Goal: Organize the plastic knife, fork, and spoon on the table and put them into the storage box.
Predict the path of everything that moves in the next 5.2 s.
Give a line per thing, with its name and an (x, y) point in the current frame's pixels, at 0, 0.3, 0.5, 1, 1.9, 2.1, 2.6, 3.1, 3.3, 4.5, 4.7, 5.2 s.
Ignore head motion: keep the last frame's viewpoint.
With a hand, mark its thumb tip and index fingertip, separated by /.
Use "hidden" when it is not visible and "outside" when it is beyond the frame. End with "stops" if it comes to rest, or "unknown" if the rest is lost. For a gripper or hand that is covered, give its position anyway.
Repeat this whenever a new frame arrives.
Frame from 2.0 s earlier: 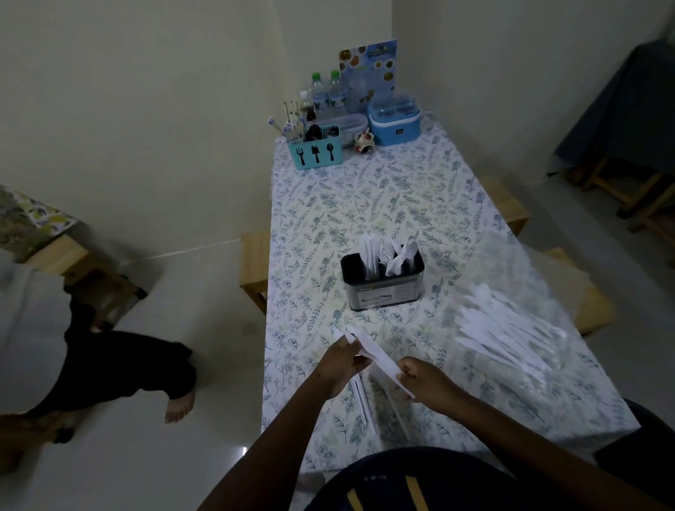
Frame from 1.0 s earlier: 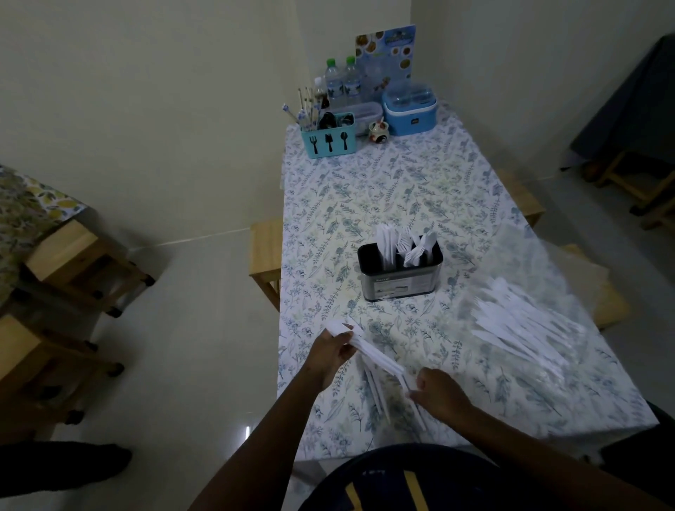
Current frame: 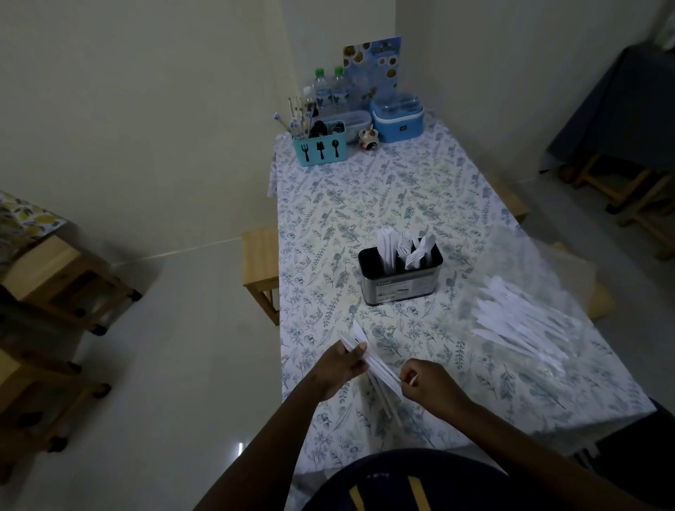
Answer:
bunch of white plastic knives: (373, 363) (369, 367) (359, 369) (331, 369) (355, 364) (365, 366) (365, 360) (364, 361) (364, 361) (327, 372) (335, 374) (360, 370)
white plastic knife: (366, 342) (366, 342) (366, 342) (369, 355) (369, 350) (375, 356) (381, 358) hidden hidden hidden hidden hidden
white plastic knife: hidden hidden hidden hidden hidden hidden hidden hidden hidden (369, 370) (376, 376) (375, 350)
left hand: (364, 344)/(367, 346) (356, 348)/(360, 346) (337, 349)/(342, 350) (313, 354)/(318, 354) (339, 348)/(342, 345) (344, 347)/(347, 343) (344, 340)/(349, 342) (340, 340)/(344, 341) (340, 340)/(345, 342) (307, 357)/(312, 356) (314, 359)/(319, 358) (335, 349)/(345, 352)
right hand: (404, 387)/(403, 384) (394, 382)/(395, 383) (396, 368)/(399, 377) (378, 384)/(388, 376) (397, 371)/(400, 374) (406, 371)/(399, 370) (408, 371)/(400, 366) (396, 369)/(381, 355) (395, 368)/(381, 357) (400, 392)/(395, 385) (405, 378)/(398, 387) (406, 366)/(399, 369)

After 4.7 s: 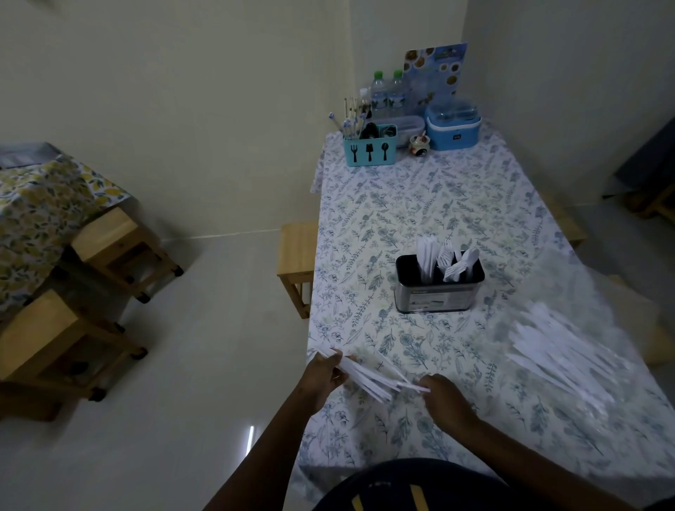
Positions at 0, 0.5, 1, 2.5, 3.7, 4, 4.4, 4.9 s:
bunch of white plastic knives: (359, 374) (383, 375) (397, 370) (428, 344) (419, 251) (421, 257) (428, 254) (428, 259)
white plastic knife: (399, 384) (402, 358) hidden hidden hidden hidden hidden hidden
left hand: (340, 356)/(344, 356) (362, 350)/(371, 355) (375, 344)/(380, 344) (436, 331)/(437, 335) (426, 241)/(421, 249) (431, 254)/(425, 265) (440, 271)/(425, 263) (447, 306)/(441, 299)
right hand: (428, 391)/(421, 399) (432, 379)/(424, 380) (433, 382)/(422, 379) (437, 385)/(446, 375) (462, 364)/(467, 353) (470, 368)/(474, 360) (466, 376)/(470, 371) (517, 381)/(516, 370)

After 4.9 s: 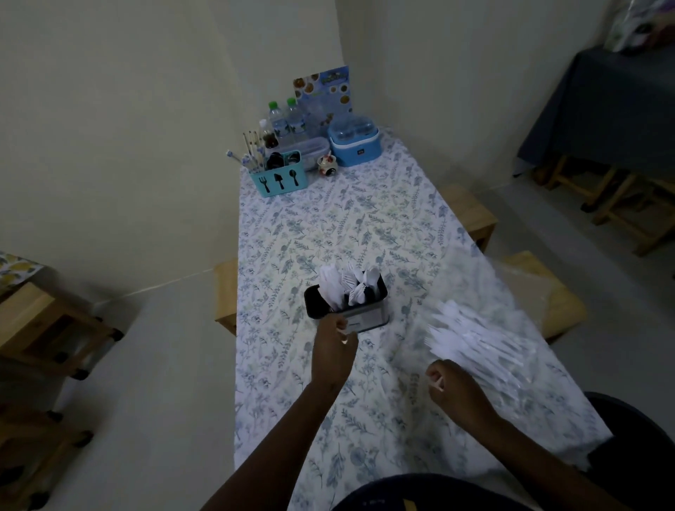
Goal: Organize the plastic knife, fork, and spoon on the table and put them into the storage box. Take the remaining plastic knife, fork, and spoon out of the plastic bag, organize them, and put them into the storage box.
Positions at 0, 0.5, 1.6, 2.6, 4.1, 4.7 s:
clear plastic bag: (480, 329) (482, 324) (472, 345) (478, 332) stops
bunch of mixed white plastic cutlery: (474, 343) (474, 343) (449, 363) (443, 357) (438, 351) (437, 348)
white plastic spoon: hidden hidden hidden (485, 293) (474, 299) (466, 297)
left hand: (352, 332)/(346, 327) (423, 388)/(417, 385) (411, 383)/(409, 385) (423, 374)/(421, 378) (406, 372)/(419, 374) (410, 376)/(415, 375)
right hand: (431, 390)/(428, 380) (472, 415)/(464, 394) (543, 326)/(564, 323) (546, 303)/(545, 300) (460, 390)/(459, 399) (458, 388)/(458, 395)

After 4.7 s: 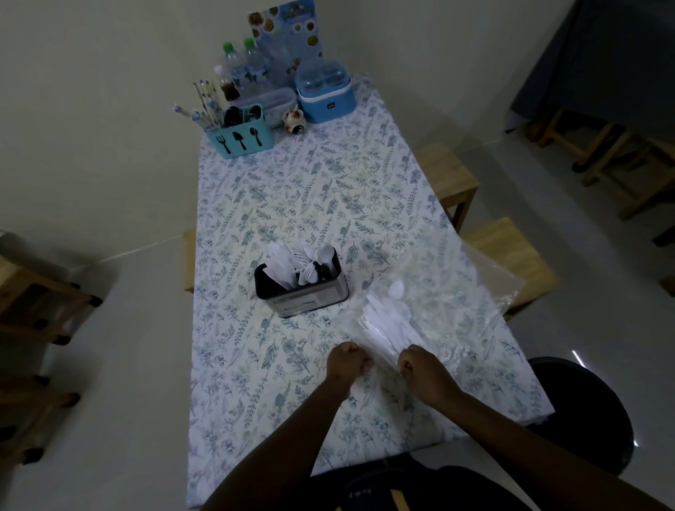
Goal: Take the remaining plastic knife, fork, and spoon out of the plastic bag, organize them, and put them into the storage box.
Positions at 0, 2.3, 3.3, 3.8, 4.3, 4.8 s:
clear plastic bag: (430, 314) (417, 303) (404, 322) (411, 322) (420, 322) (433, 327)
bunch of mixed white plastic cutlery: (392, 327) (391, 328) (389, 366) (393, 370) (397, 366) (390, 363)
white plastic spoon: (395, 294) (374, 313) stops
left hand: (363, 355)/(368, 354) (402, 355)/(399, 350) (394, 369)/(393, 370) (385, 367)/(393, 365) (393, 364)/(405, 359) (393, 357)/(402, 351)
right hand: (409, 368)/(407, 376) (427, 355)/(422, 364) (433, 355)/(425, 366) (437, 361)/(432, 363) (444, 362)/(440, 361) (460, 372)/(455, 364)

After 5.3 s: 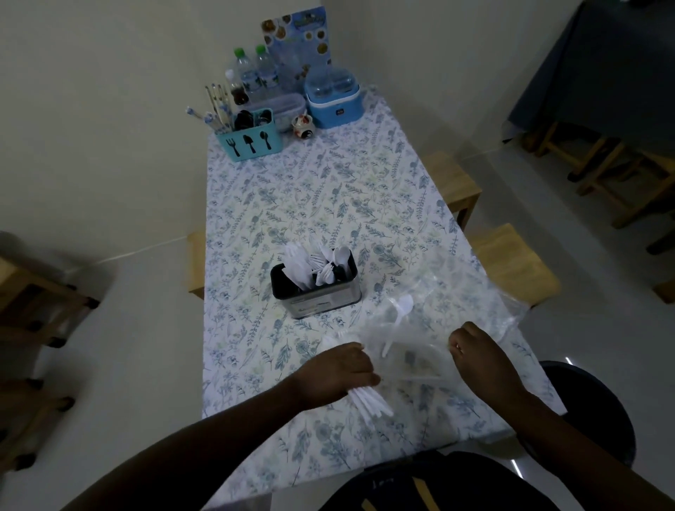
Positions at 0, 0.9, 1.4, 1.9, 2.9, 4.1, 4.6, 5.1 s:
clear plastic bag: (443, 321) (443, 312) (445, 315) (448, 315) (444, 312) (450, 301) stops
bunch of mixed white plastic cutlery: (359, 388) (342, 368) (328, 368) stops
white plastic spoon: (399, 319) (399, 319) (399, 319) (409, 307) (393, 338) (354, 372) (357, 380) (318, 386)
left hand: (350, 366)/(371, 376) (311, 389)/(341, 360) unknown
right hand: (471, 365)/(463, 363) (437, 356)/(435, 362) (440, 354)/(439, 361) (438, 354)/(437, 360) (436, 346)/(435, 352) (488, 404)/(472, 391) (424, 394)/(422, 373) (359, 375)/(358, 369)

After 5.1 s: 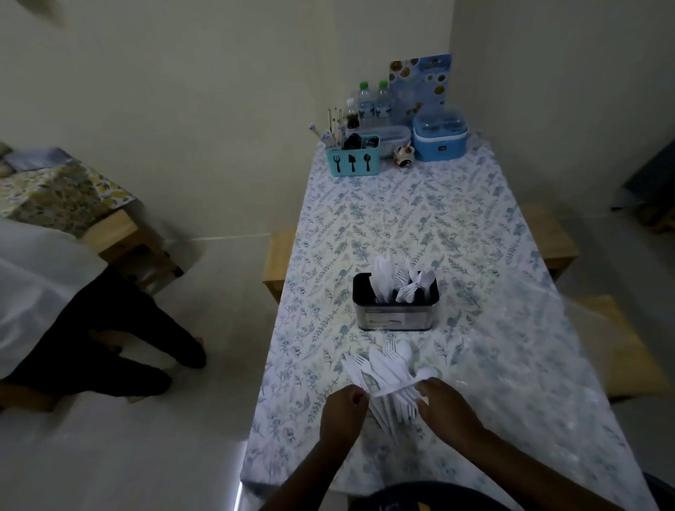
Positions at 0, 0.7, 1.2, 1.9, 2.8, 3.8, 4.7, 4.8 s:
white plastic spoon: (405, 385) (388, 396) (404, 376) (369, 362) (384, 353) (364, 365) (336, 369) (336, 369)
white plastic spoon: hidden hidden hidden hidden (423, 401) (397, 361) hidden hidden
left hand: (365, 394)/(365, 407) (358, 381)/(360, 382) (388, 387)/(387, 393) (354, 393)/(359, 396) (382, 373)/(393, 379) (368, 382)/(371, 392) (345, 381)/(343, 390) (344, 382)/(344, 390)
right hand: (418, 402)/(417, 395) (406, 377)/(416, 382) (415, 360)/(424, 357) (400, 362)/(399, 346) (406, 336)/(409, 343) (414, 334)/(416, 337) (385, 416)/(378, 384) (385, 417)/(385, 380)

